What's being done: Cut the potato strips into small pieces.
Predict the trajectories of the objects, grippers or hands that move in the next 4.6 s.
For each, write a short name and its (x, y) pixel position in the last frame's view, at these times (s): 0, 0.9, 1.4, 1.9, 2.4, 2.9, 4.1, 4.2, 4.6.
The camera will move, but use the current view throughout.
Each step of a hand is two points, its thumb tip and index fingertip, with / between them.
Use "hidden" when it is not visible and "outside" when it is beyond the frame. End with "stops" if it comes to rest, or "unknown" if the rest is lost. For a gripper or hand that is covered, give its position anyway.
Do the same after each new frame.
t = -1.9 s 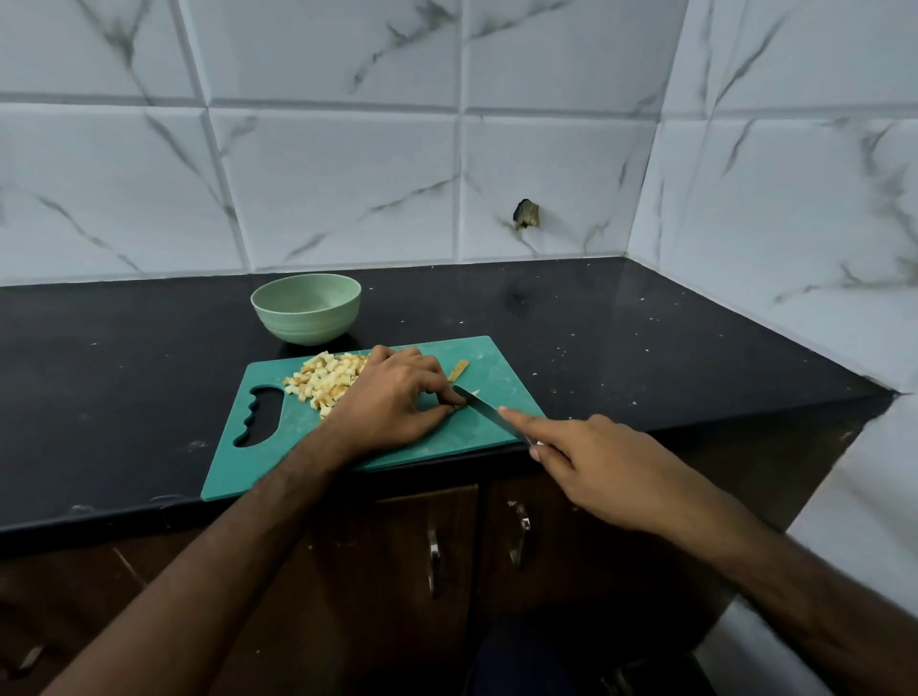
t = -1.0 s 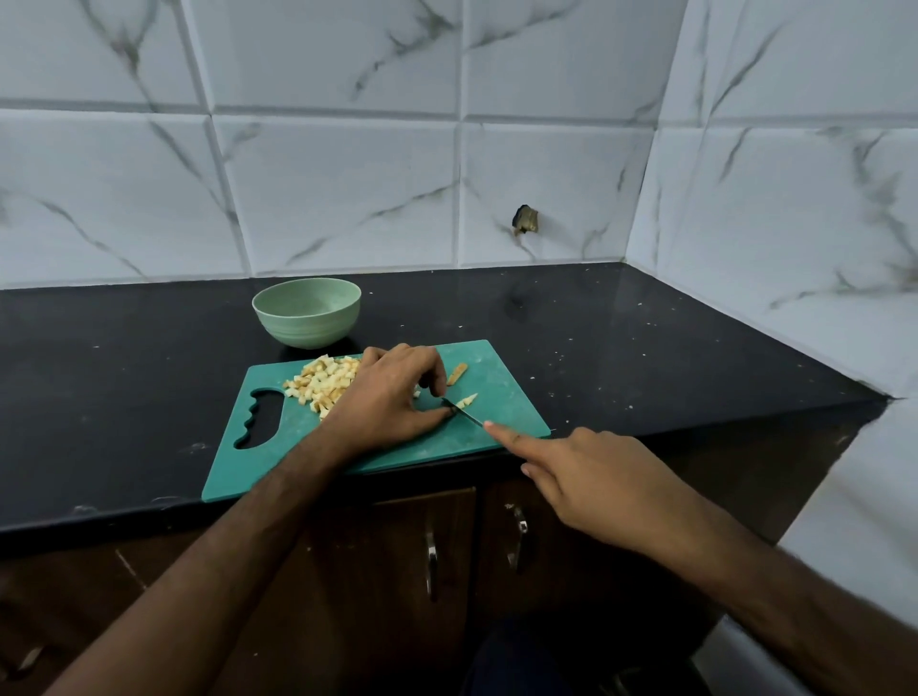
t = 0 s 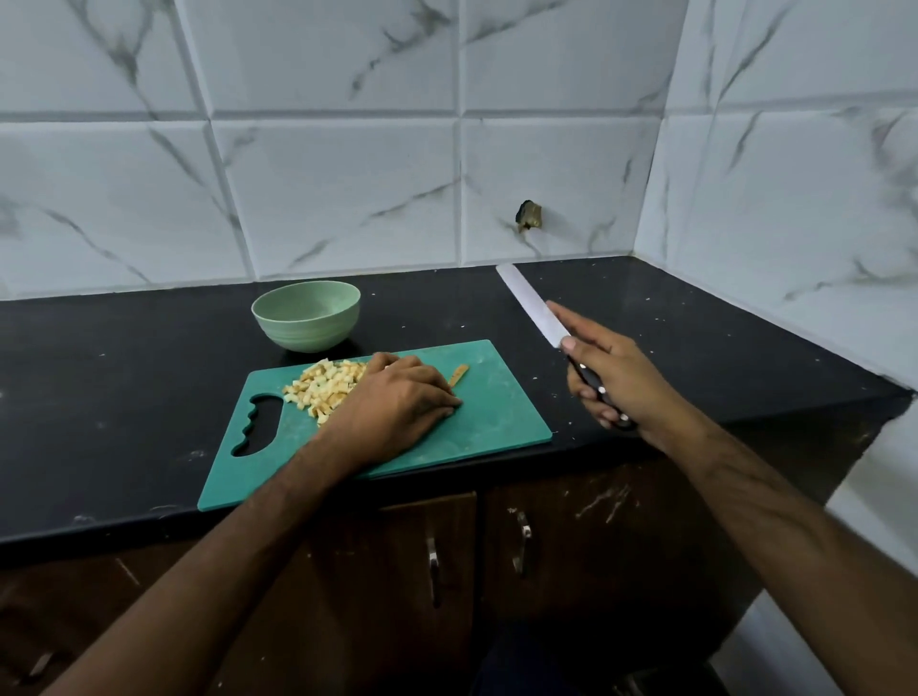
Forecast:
black-handled kitchen knife: (561, 342) (530, 346) (513, 389) (519, 425) (515, 429) (510, 430) (504, 430) (502, 436) (509, 446)
left hand: (453, 406)/(457, 405) (456, 388)/(460, 387) (446, 399)/(458, 390) (448, 398)/(457, 393) (449, 398)/(453, 393) (446, 399)/(447, 399) (446, 401)/(442, 367) (444, 399)/(441, 365) (443, 398)/(440, 375)
right hand: (569, 338)/(551, 298) (534, 344)/(525, 304) (517, 386)/(488, 351) (528, 423)/(494, 385) (522, 429)/(490, 391) (517, 429)/(482, 388) (508, 429)/(472, 389) (502, 436)/(469, 397) (516, 451)/(477, 413)

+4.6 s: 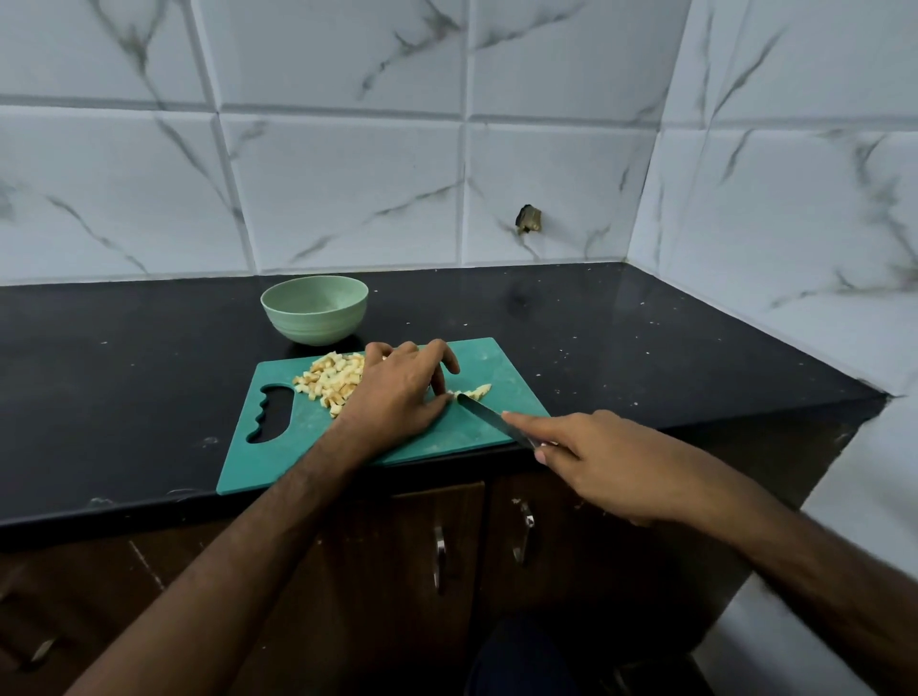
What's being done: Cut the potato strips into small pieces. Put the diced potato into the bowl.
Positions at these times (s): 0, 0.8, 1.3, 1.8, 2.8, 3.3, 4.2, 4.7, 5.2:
black-handled kitchen knife: (519, 436) (559, 380) (534, 365) (546, 376) stops
light green bowl: (314, 310) (314, 310) (314, 310) (314, 310) (314, 310) (314, 310) (314, 310) (314, 310) (369, 301)
diced potato pieces: (331, 380) (331, 380) (331, 380) (331, 380) (367, 318) (376, 332) (400, 339) (388, 402) (391, 403)
left hand: (453, 391)/(452, 368) (424, 368)/(440, 351) (326, 394)/(320, 368) (361, 408)/(319, 338) (350, 337)/(334, 333) (355, 343)/(359, 341) (366, 323)/(378, 319) (294, 313)/(283, 330) (331, 306)/(318, 300)
right hand: (529, 440)/(490, 403) (561, 384)/(540, 349) (544, 375)/(547, 367) (429, 363)/(437, 339) (413, 370)/(415, 361) (418, 361)/(420, 355) (428, 340)/(436, 333) (373, 399)/(376, 386) (370, 389)/(373, 378)

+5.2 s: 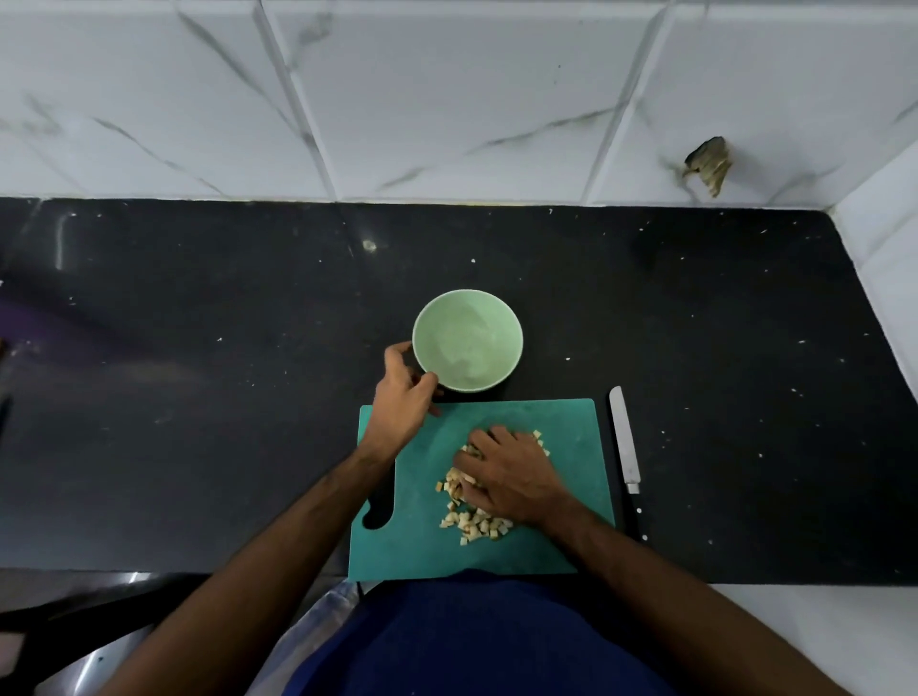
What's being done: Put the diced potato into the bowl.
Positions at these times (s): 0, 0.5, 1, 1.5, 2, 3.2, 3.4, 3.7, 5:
light green bowl: (468, 340) (495, 351) stops
diced potato pieces: (479, 495) (489, 469) (496, 360) (493, 484) (493, 484) (469, 476) (462, 477) (481, 456) (487, 474)
left hand: (429, 373)/(414, 349) (434, 409)/(440, 390) (435, 431)/(449, 416) (446, 469)/(455, 432) (454, 530)/(455, 435) (456, 459)/(441, 407) (449, 449)/(437, 403) (436, 437)/(433, 398) (433, 492)/(439, 424)
right hand: (462, 481)/(466, 462) (469, 431)/(479, 450) (470, 335)/(471, 352) (497, 336)/(480, 331) (525, 423)/(526, 392) (442, 494)/(450, 467) (446, 486)/(453, 460) (462, 442)/(472, 452) (546, 472)/(520, 436)

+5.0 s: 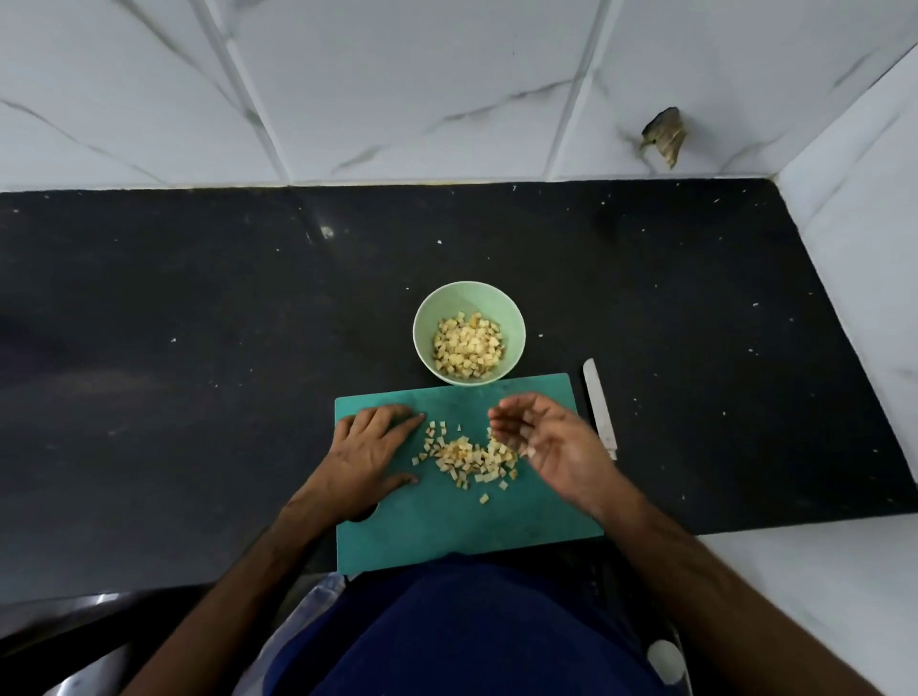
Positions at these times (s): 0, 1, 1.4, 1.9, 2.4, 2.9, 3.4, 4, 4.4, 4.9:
diced potato pieces: (470, 458) (464, 463) (464, 452) (463, 439) (464, 346) stops
left hand: (416, 481)/(417, 412) (447, 470)/(460, 442) (396, 443)/(422, 428) (408, 435)/(421, 408) (427, 440)/(432, 404) (432, 471)/(433, 409) (435, 470)/(439, 414) (435, 473)/(447, 427) (442, 460)/(450, 433) (463, 446)/(476, 428)
right hand: (528, 450)/(500, 417) (439, 482)/(458, 410) (442, 471)/(455, 456) (443, 430)/(457, 437) (427, 304)/(455, 319) (475, 267)/(467, 274) (505, 481)/(511, 422) (469, 491)/(483, 426) (453, 471)/(468, 428) (486, 443)/(471, 436)

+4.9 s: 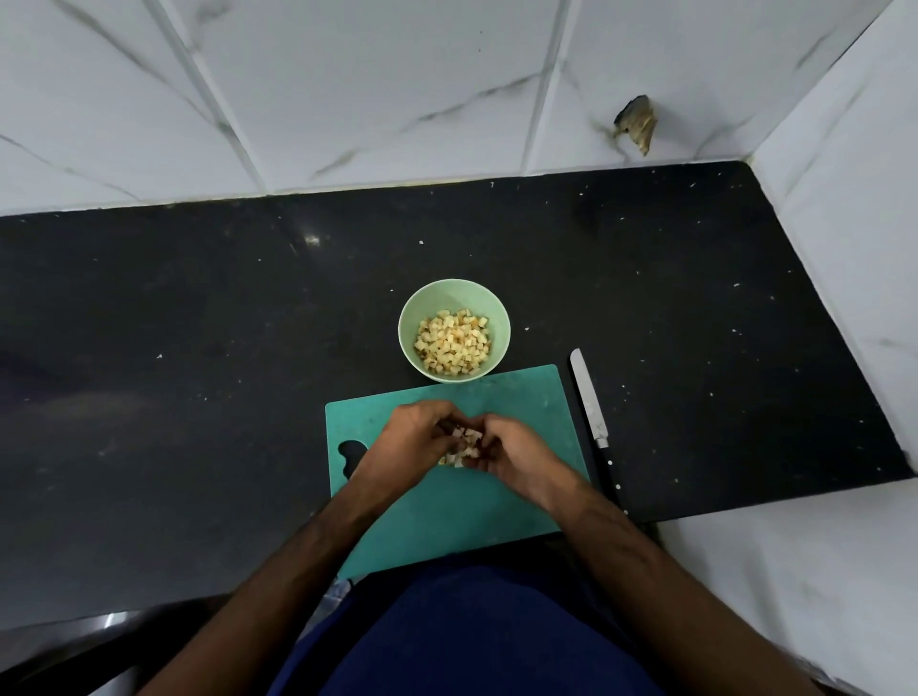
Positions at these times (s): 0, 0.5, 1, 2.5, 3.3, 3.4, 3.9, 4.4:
left hand: (455, 443)/(466, 424) (460, 436)/(471, 424) (417, 421)/(425, 412) (435, 446)/(443, 434) (432, 444)/(443, 423) (432, 438)/(442, 424) (444, 448)/(439, 435) (434, 445)/(432, 435)
right hand: (478, 438)/(461, 432) (463, 419)/(445, 427) (463, 327)/(452, 334) (446, 456)/(451, 438) (461, 335)/(456, 327) (461, 327)/(448, 318) (487, 442)/(476, 425) (449, 454)/(447, 442)

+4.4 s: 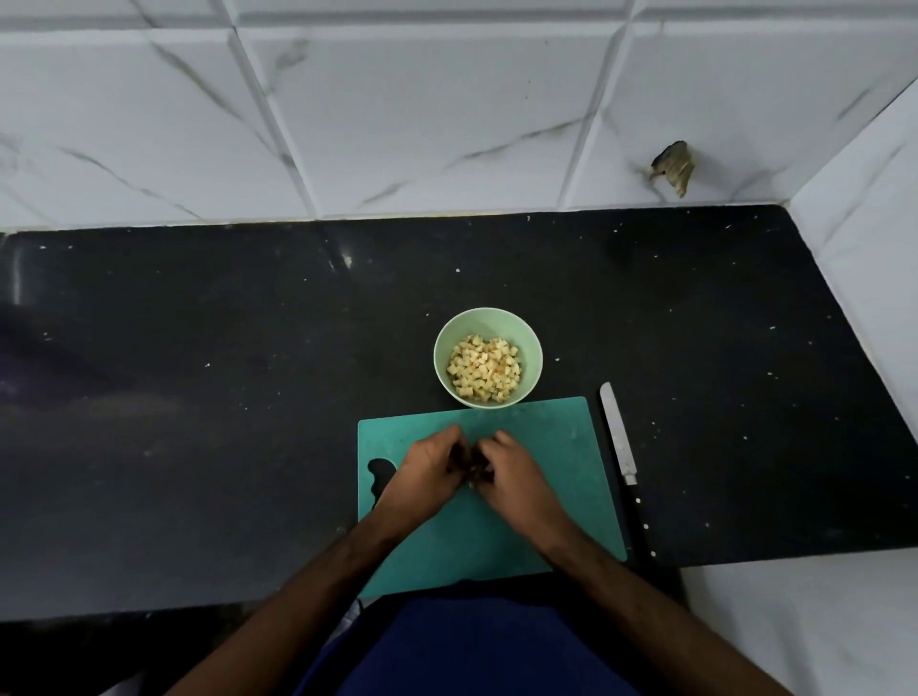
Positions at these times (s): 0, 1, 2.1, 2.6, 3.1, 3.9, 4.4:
left hand: (460, 468)/(460, 458) (465, 485)/(467, 470) (454, 401)/(467, 373) (434, 434)/(456, 424) (433, 420)/(452, 402) (448, 482)/(458, 459) (435, 404)/(440, 394)
right hand: (475, 478)/(473, 466) (509, 353)/(503, 341) (484, 487)/(483, 464) (493, 491)/(484, 477) (509, 357)/(498, 351) (490, 479)/(493, 475) (508, 374)/(494, 362)

